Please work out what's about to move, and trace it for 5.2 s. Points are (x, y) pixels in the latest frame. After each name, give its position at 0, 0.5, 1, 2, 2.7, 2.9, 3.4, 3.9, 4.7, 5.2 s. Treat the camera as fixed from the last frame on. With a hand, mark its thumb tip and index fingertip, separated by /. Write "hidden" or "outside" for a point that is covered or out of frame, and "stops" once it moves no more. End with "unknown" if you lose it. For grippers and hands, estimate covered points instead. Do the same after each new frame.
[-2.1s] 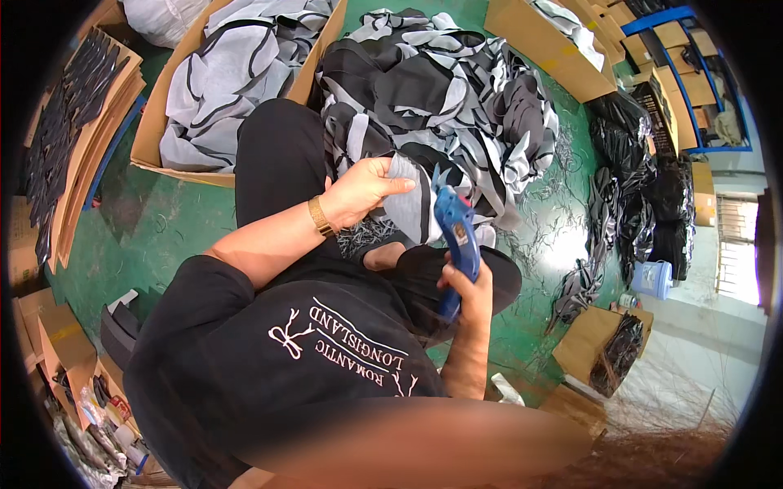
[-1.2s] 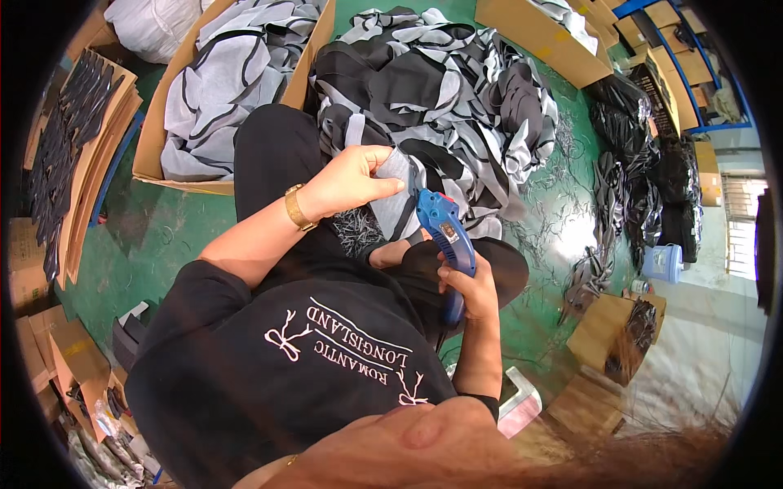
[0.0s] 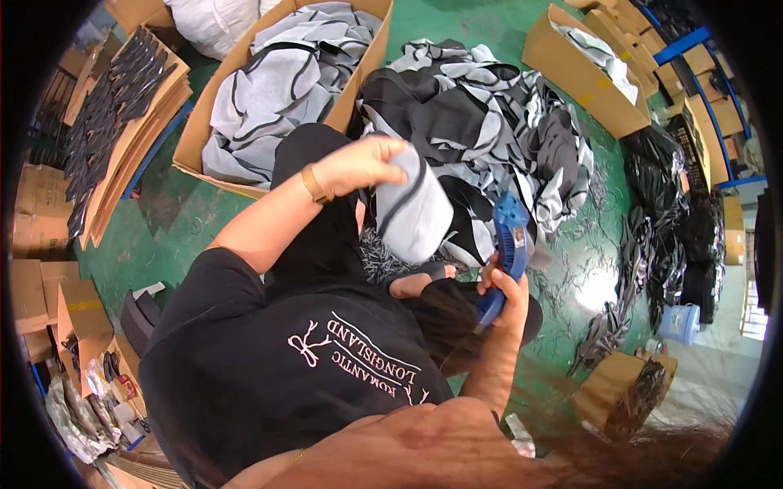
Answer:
blue electric scissors: (511, 248) (539, 252) (543, 254) (523, 233) (505, 233) (480, 230) (520, 249) (495, 227) (481, 272) (469, 275)
gray and black fabric piece: (410, 202) (286, 87) hidden hidden hidden hidden hidden hidden hidden hidden
gray and black fabric piece: hidden (413, 186) (403, 192) (436, 237) (460, 243) (443, 249) (470, 206) (449, 192) (426, 183) (427, 177)
left hand: (406, 175)/(417, 166) (366, 76)/(365, 65) (386, 206)/(386, 203) (445, 196)/(448, 201) (445, 209)/(449, 221) (447, 223)/(441, 234) (439, 166)/(455, 173) (459, 224)/(466, 214) (444, 195)/(448, 184) (446, 193)/(451, 185)
right hand: (498, 275)/(495, 259) (524, 271)/(521, 257) (531, 270)/(523, 258) (501, 263)/(512, 233) (473, 259)/(497, 248) (461, 260)/(481, 251) (498, 256)/(504, 256) (470, 252)/(485, 240) (463, 299)/(470, 284) (454, 309)/(460, 293)

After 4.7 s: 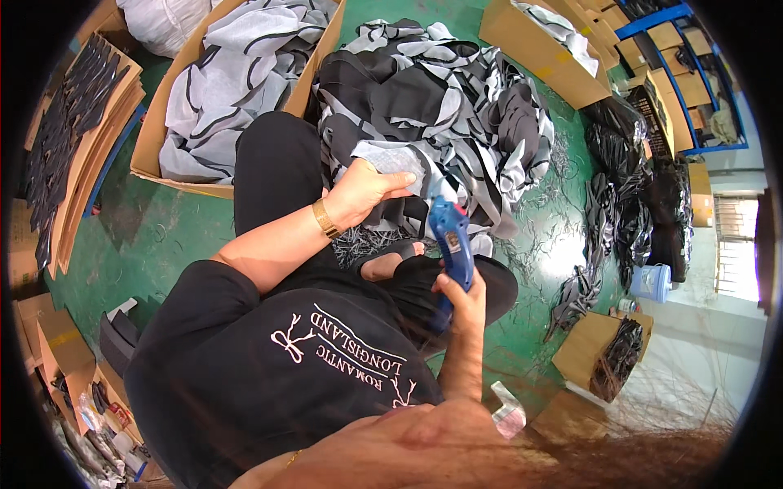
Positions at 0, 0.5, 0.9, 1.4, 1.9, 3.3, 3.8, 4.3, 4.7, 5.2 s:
blue electric scissors: (454, 248) (442, 252) (443, 255) (445, 252) (448, 251) (459, 204) (465, 235) (443, 257) (449, 256) (461, 237)
gray and black fabric piece: (394, 165) (395, 159) (396, 158) (398, 161) (396, 161) (421, 196) (414, 201) (400, 180) (402, 181) (408, 204)
left hand: (411, 175)/(414, 163) (413, 172)/(417, 164) (414, 173)/(419, 169) (414, 177)/(421, 171) (409, 182)/(416, 172) (413, 176)/(425, 177) (418, 181)/(422, 175) (410, 182)/(416, 170) (411, 195)/(417, 184) (408, 222)/(419, 210)
right hand: (440, 276)/(444, 261) (431, 286)/(435, 270) (430, 289)/(436, 272) (433, 286)/(437, 269) (436, 285)/(438, 266) (430, 232)/(448, 224) (448, 266)/(452, 252) (433, 293)/(435, 275) (438, 292)/(442, 273) (447, 272)/(448, 253)

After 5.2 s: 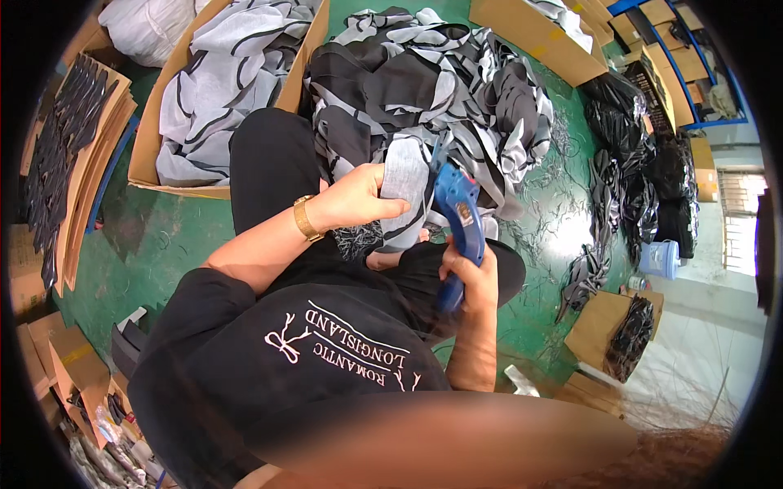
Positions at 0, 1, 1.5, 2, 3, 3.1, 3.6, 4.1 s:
blue electric scissors: (462, 220) (450, 251) (448, 249) (461, 229) (448, 248) (449, 247) (472, 206) (452, 186)
gray and black fabric piece: (406, 189) (399, 203) (400, 203) (405, 202) (401, 187) (402, 187) (408, 201) (404, 222)
left hand: (407, 208)/(417, 195) (419, 161)/(431, 156) (424, 172)/(435, 160) (425, 187)/(438, 164) (410, 163)/(416, 153) (411, 166)/(417, 155) (418, 193)/(428, 180) (421, 197)/(428, 192)
right hand: (450, 256)/(450, 237) (444, 285)/(439, 269) (442, 285)/(433, 268) (457, 263)/(444, 249) (438, 279)/(446, 263) (438, 278)/(447, 262) (450, 239)/(457, 228) (426, 218)/(442, 207)

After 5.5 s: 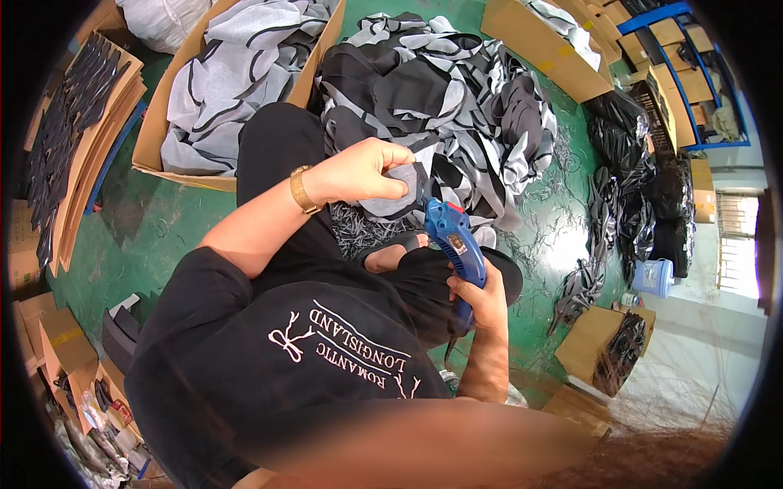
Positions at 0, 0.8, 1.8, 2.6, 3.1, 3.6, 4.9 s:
blue electric scissors: (459, 247) (453, 183) (453, 236) (469, 239) (468, 241) (463, 179) (449, 254)
gray and black fabric piece: (398, 193) (407, 229) (397, 153) (404, 155) (408, 168) (424, 187) (420, 166)
left hand: (405, 191)/(413, 182) (421, 199)/(426, 204) (422, 167)/(428, 154) (414, 180)/(431, 164) (400, 193)/(420, 183) (414, 222)/(434, 201) (425, 189)/(437, 171)
right hand: (451, 282)/(454, 264) (429, 220)/(445, 206) (440, 270)/(442, 254) (457, 276)/(458, 260) (460, 279)/(458, 262) (440, 212)/(456, 202) (444, 288)/(433, 273)

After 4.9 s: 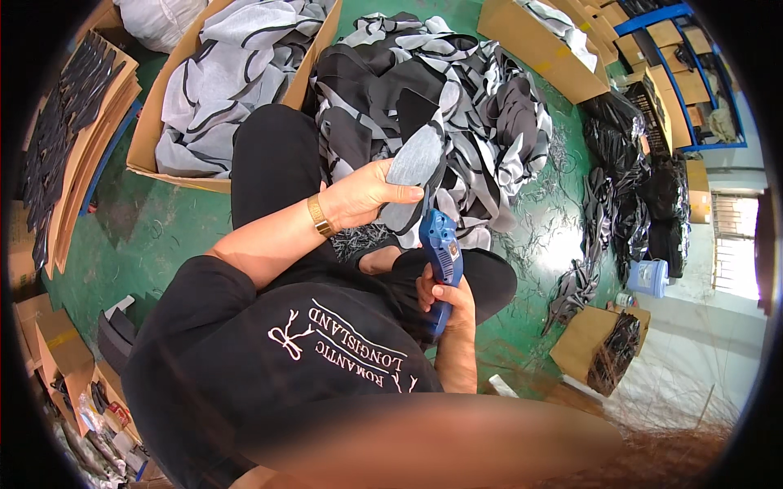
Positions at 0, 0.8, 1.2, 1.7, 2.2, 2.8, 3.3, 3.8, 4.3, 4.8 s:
blue electric scissors: (443, 257) (474, 222) (446, 190) (441, 247) (443, 244) (447, 248) (474, 218) (499, 210) (492, 198) (488, 204)
gray and black fabric piece: (415, 169) (421, 183) (399, 211) (391, 183) (393, 183) (386, 212) (392, 192) (234, 34) (220, 85) (211, 138)
left hand: (420, 192)/(432, 174) (423, 215)/(438, 198) (418, 188)/(425, 189) (405, 179)/(408, 168) (403, 186)/(408, 175) (391, 209)/(399, 198) (383, 199)/(402, 182) (225, 63)/(212, 56) (349, 172)/(347, 172) (342, 167)/(341, 167)
right hand: (438, 291)/(427, 276) (465, 250)/(455, 232) (429, 230)/(440, 212) (433, 280)/(436, 266) (435, 278)/(438, 263) (441, 281)/(439, 267) (461, 250)/(457, 234) (487, 235)/(483, 221) (487, 223)/(479, 212) (482, 225)/(475, 215)

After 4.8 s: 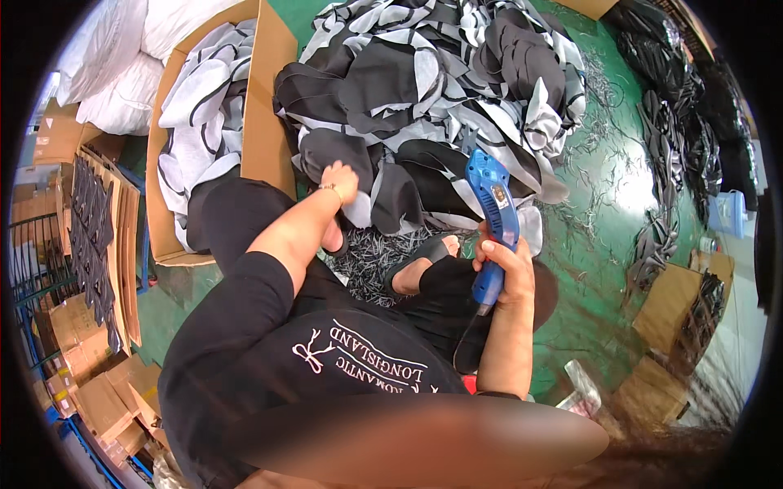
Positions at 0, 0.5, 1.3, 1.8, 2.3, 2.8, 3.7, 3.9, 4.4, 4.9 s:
blue electric scissors: (495, 210) (477, 229) (440, 259) (433, 283) (437, 287) (436, 289) (435, 250) (440, 293) (431, 299) (455, 265)
gray and black fabric piece: (336, 161) (358, 162) (270, 283) (262, 277) (247, 294) (249, 341) (284, 325) (276, 316) (270, 342) (279, 319)
left hand: (349, 187)/(350, 186) (344, 127)/(349, 131) (352, 224)/(359, 205) (356, 227)/(359, 207) (348, 245)/(351, 219) (333, 278)/(349, 250) (349, 228)/(360, 205) (344, 224)/(355, 196) (353, 246)/(368, 210) (351, 222)/(367, 207)
right hand: (487, 246)/(484, 227) (460, 262)/(462, 240) (426, 300)/(435, 277) (424, 323)/(433, 302) (430, 328)/(436, 304) (428, 329)/(432, 304) (425, 297)/(427, 269) (433, 336)/(433, 309) (425, 340)/(422, 314) (442, 312)/(446, 286)

